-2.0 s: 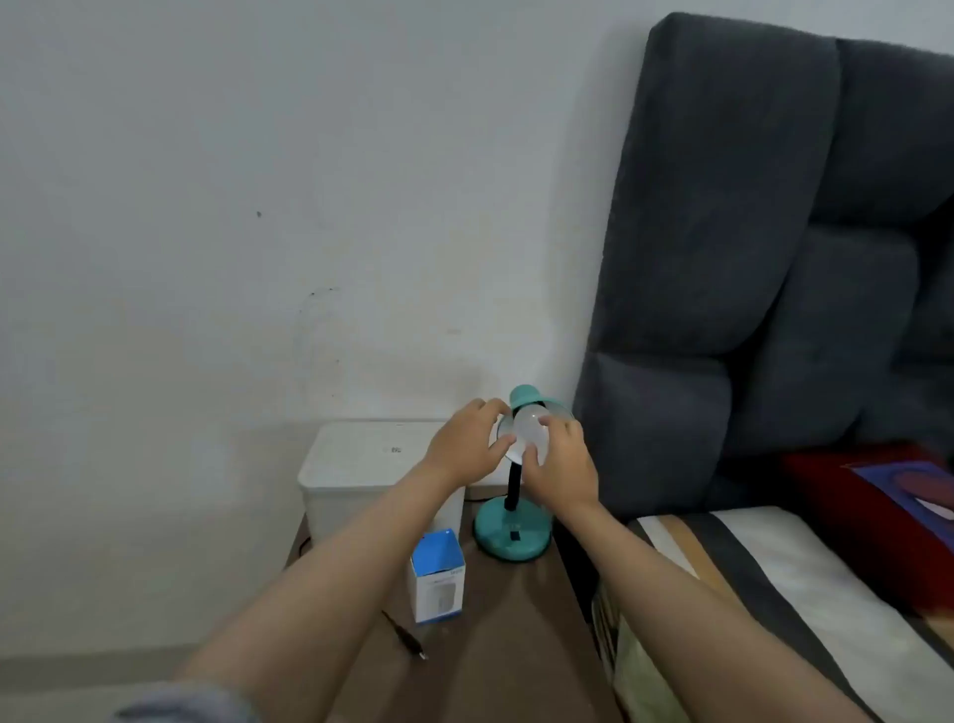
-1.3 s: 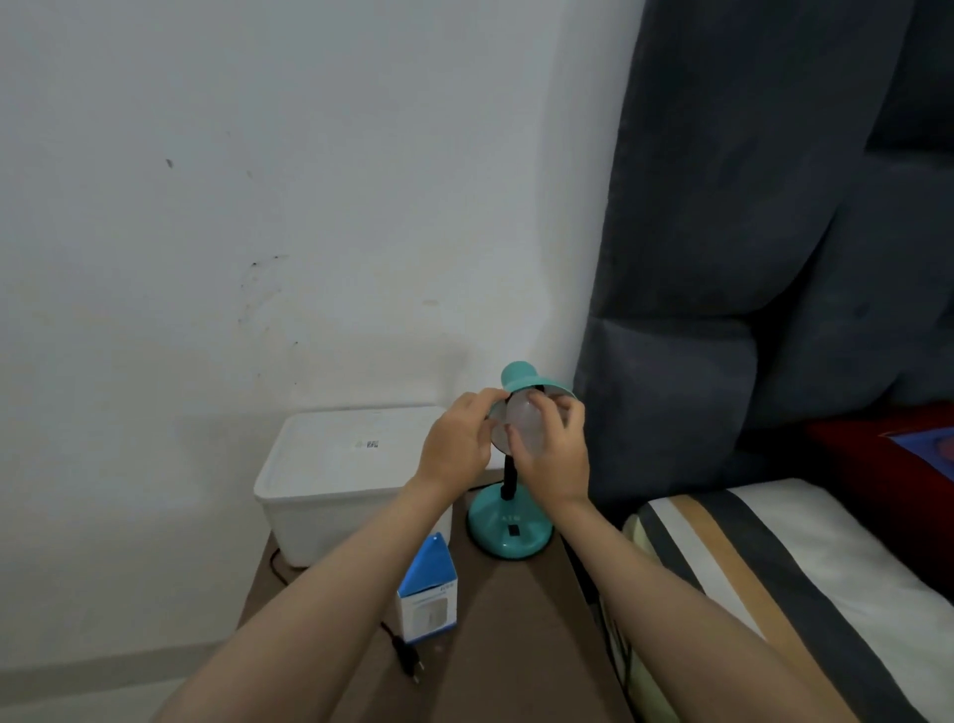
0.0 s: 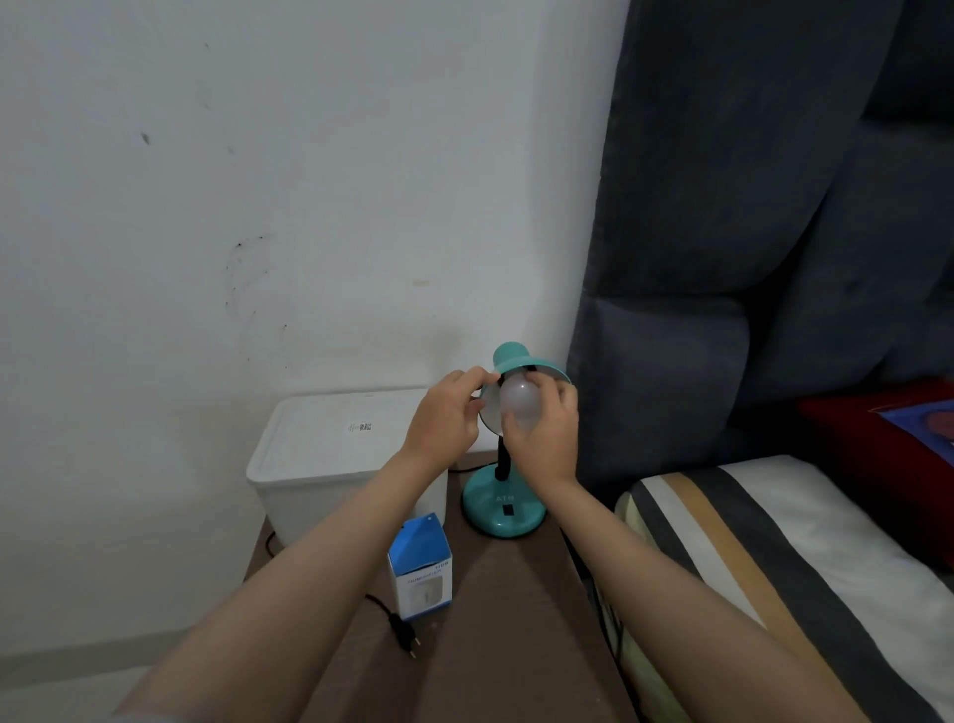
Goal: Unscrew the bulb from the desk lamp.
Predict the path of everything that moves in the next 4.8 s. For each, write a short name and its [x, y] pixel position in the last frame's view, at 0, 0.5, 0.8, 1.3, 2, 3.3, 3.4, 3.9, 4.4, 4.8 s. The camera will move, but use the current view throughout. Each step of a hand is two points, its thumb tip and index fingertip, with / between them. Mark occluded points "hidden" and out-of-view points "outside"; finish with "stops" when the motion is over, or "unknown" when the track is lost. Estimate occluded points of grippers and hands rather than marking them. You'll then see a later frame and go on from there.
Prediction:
small white light bulb: [520, 397] [521, 396] [525, 395] [520, 398] [521, 394] [518, 394] [517, 394] [522, 397] [531, 415] [500, 533]
left hand: [474, 403]/[496, 381] [474, 405]/[495, 381] [476, 403]/[497, 379] [477, 405]/[497, 380] [475, 402]/[495, 379] [473, 401]/[493, 377] [473, 401]/[493, 376] [471, 400]/[491, 376] [474, 406]/[491, 378] [461, 537]/[445, 505]
right hand: [508, 411]/[527, 375] [509, 404]/[532, 376] [499, 405]/[542, 373] [526, 423]/[517, 380] [509, 411]/[531, 375] [516, 420]/[514, 378] [511, 421]/[519, 375] [514, 415]/[531, 378] [517, 440]/[541, 400] [490, 558]/[522, 522]

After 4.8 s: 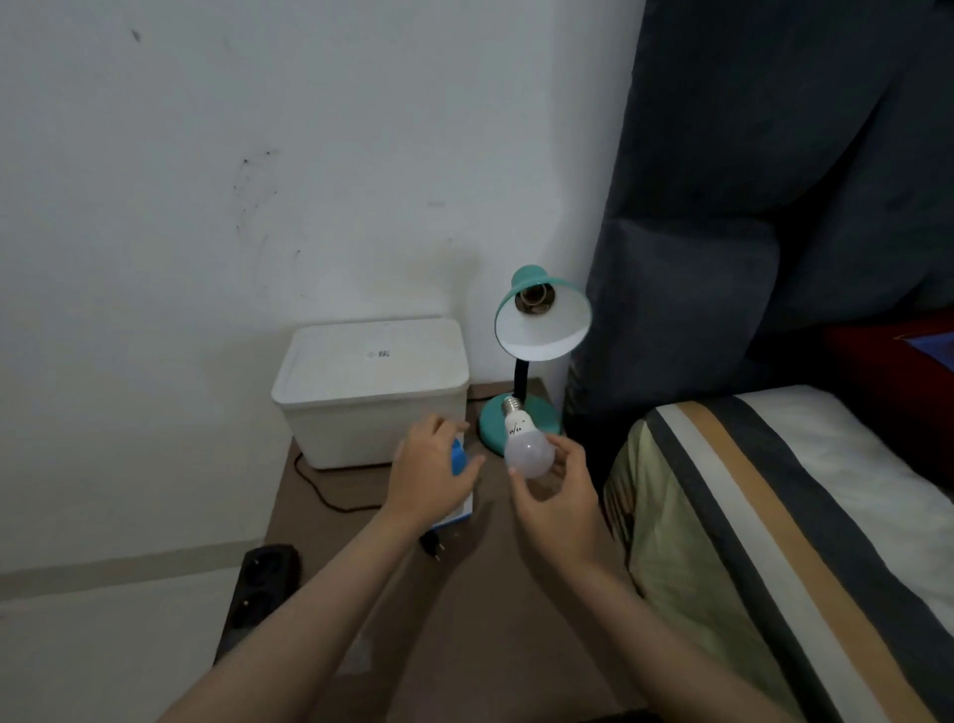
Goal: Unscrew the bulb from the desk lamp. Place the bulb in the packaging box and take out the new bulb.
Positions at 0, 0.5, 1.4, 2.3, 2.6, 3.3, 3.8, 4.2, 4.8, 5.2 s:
small white light bulb: [525, 444] [499, 484] hidden [487, 493] stops
larger white light bulb: hidden hidden hidden [435, 464] [434, 463] [454, 425] [503, 477] [511, 480] [517, 512] [510, 516]
blue and white bulb packaging box: [456, 480] [444, 476] [435, 476] [440, 485] [439, 485] [440, 486] [440, 480] stops
left hand: [483, 454]/[467, 425] [446, 478]/[441, 455] [424, 478]/[412, 455] [434, 484]/[414, 424] [435, 485]/[415, 424] [433, 486]/[414, 426] [433, 485]/[414, 426] [432, 482]/[404, 427] [427, 483]/[415, 447] [428, 481]/[416, 452]
right hand: [511, 473]/[542, 440] [490, 499]/[510, 474] [455, 471]/[458, 450] [444, 456]/[448, 431] [433, 475]/[442, 438] [451, 428]/[462, 397] [469, 410]/[476, 418] [451, 424]/[458, 407] [451, 467]/[456, 458] [454, 466]/[457, 467]

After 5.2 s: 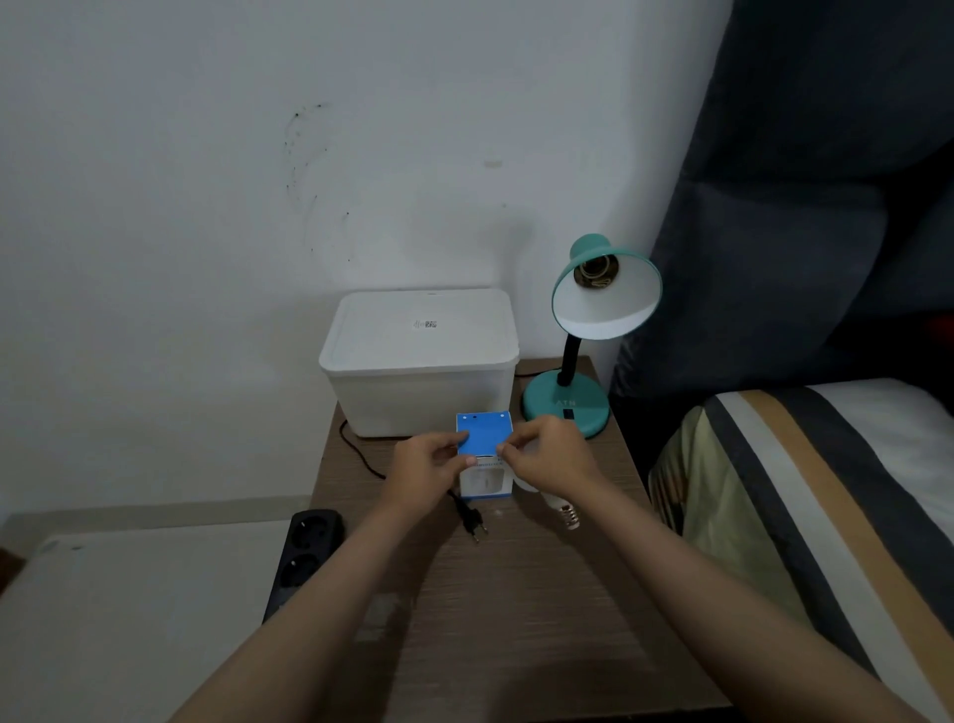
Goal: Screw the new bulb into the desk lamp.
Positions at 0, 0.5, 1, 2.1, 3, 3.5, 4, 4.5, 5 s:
larger white light bulb: [556, 499] [591, 387] [624, 314] [608, 299] [610, 294] [613, 288] [607, 294] stops
left hand: [473, 457]/[461, 427] [485, 398]/[480, 376] [561, 306]/[574, 272] [555, 306]/[569, 270] stops
right hand: [500, 444]/[502, 446] [585, 398]/[604, 359] [600, 336]/[627, 288] [587, 314]/[624, 283] [594, 318]/[615, 287] [598, 311]/[621, 281] [589, 320]/[610, 278] [577, 317]/[635, 278] [578, 317]/[630, 284]

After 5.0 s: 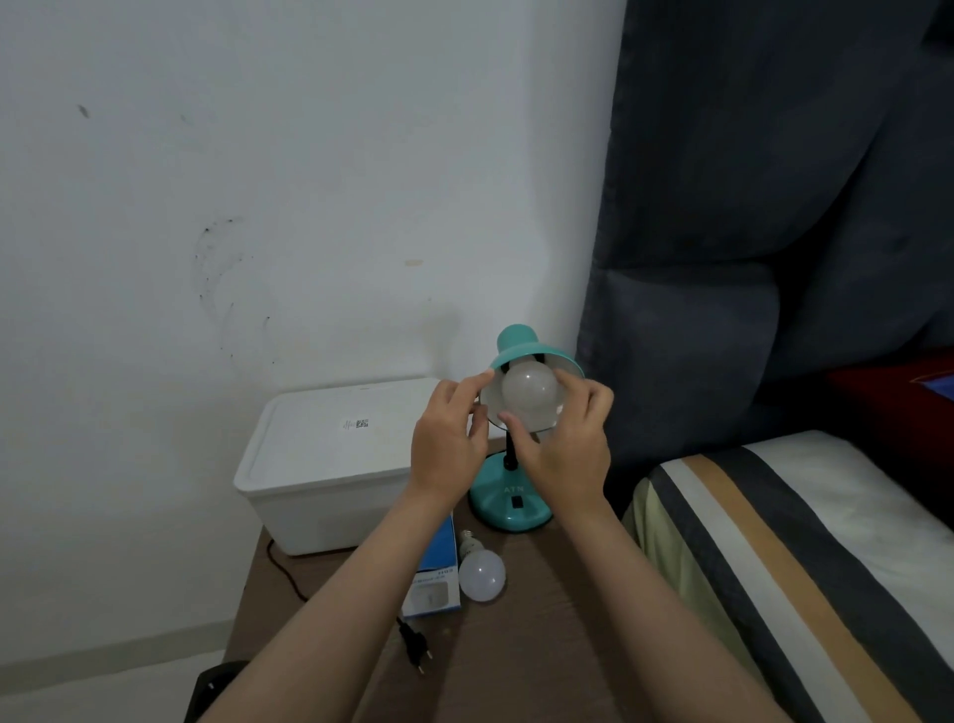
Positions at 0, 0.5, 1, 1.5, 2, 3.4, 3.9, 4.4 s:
right hand: [506, 411]/[552, 375] [509, 415]/[544, 373] [509, 414]/[540, 370] [508, 416]/[550, 375] [510, 411]/[550, 376] [521, 414]/[538, 372] stops

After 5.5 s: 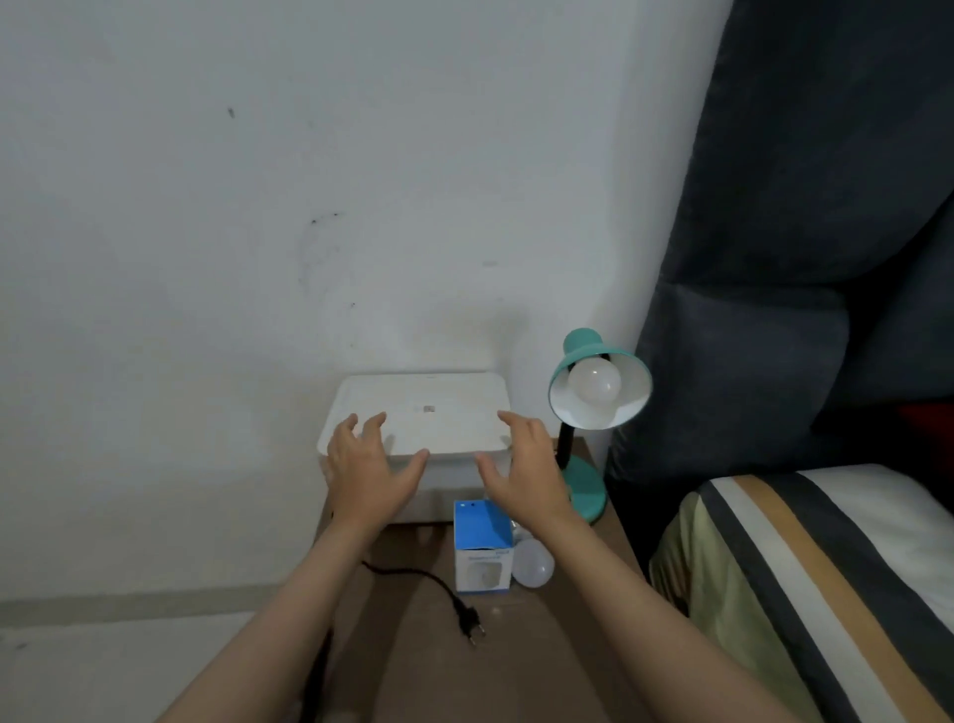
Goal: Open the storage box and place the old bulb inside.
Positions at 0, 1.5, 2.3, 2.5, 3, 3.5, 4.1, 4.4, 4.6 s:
white storage box lid: [422, 413] [422, 414] [422, 402] [423, 393] [415, 433] [504, 684] [512, 716] outside outside
left hand: [424, 450]/[379, 414] [395, 462]/[352, 433] [391, 444]/[340, 401] [390, 439]/[339, 391] [371, 512]/[293, 443] outside outside [420, 571]/[357, 521] [404, 471]/[337, 438]
right hand: [477, 453]/[499, 412] [443, 461]/[483, 429] [444, 442]/[495, 395] [446, 437]/[499, 384] [446, 506]/[504, 420] outside outside [532, 627]/[549, 568] [521, 590]/[526, 535]

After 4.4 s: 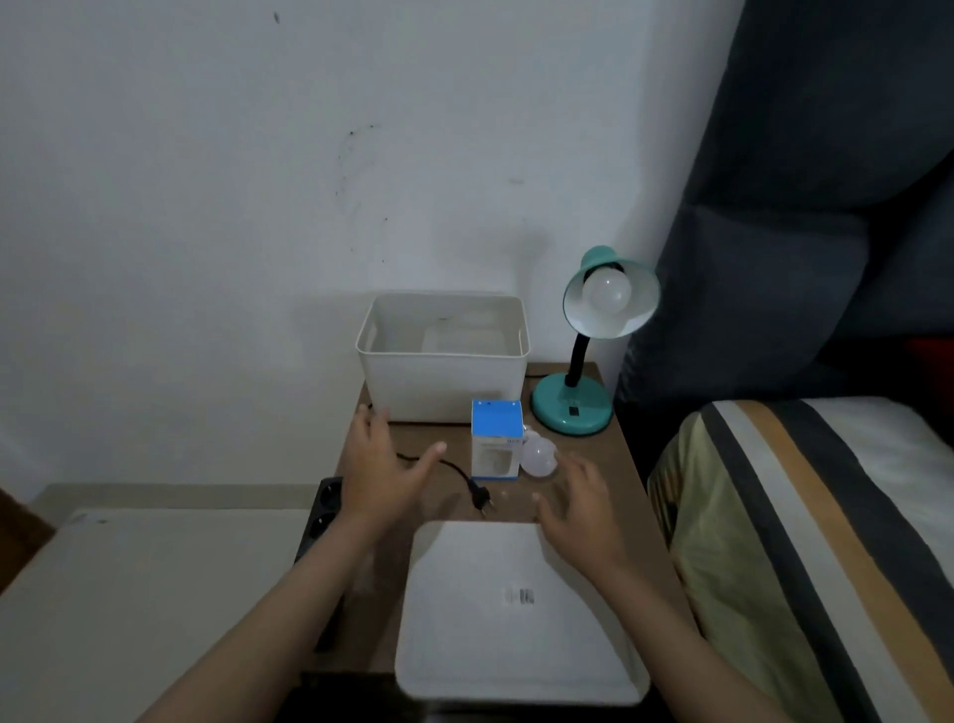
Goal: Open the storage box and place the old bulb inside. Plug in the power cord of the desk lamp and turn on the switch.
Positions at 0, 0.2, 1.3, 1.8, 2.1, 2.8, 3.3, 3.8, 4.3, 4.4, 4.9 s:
small white light bulb: [538, 455] [538, 455] [469, 325] [469, 323] [468, 330] [468, 330] hidden hidden hidden hidden hidden
white storage box lid: [517, 608] [517, 608] [517, 608] [517, 608] [517, 608] [519, 574] [450, 379] [448, 325] stops
left hand: [442, 442]/[389, 402] [430, 367]/[371, 337] [424, 345]/[362, 328] [424, 341]/[359, 331] [417, 395]/[355, 374] [481, 642]/[426, 592] [410, 419]/[365, 391] [418, 335]/[385, 339] [416, 339]/[383, 340] [416, 337]/[377, 332] [351, 546]/[299, 522]
right hand: [535, 499]/[553, 455] [528, 475]/[535, 432] [467, 333]/[474, 311] [470, 326]/[479, 297] [504, 451]/[509, 419] [558, 621]/[582, 570] [489, 408]/[514, 368] [476, 330]/[496, 312] [476, 336]/[493, 320] [477, 335]/[495, 322] [471, 503]/[472, 492]

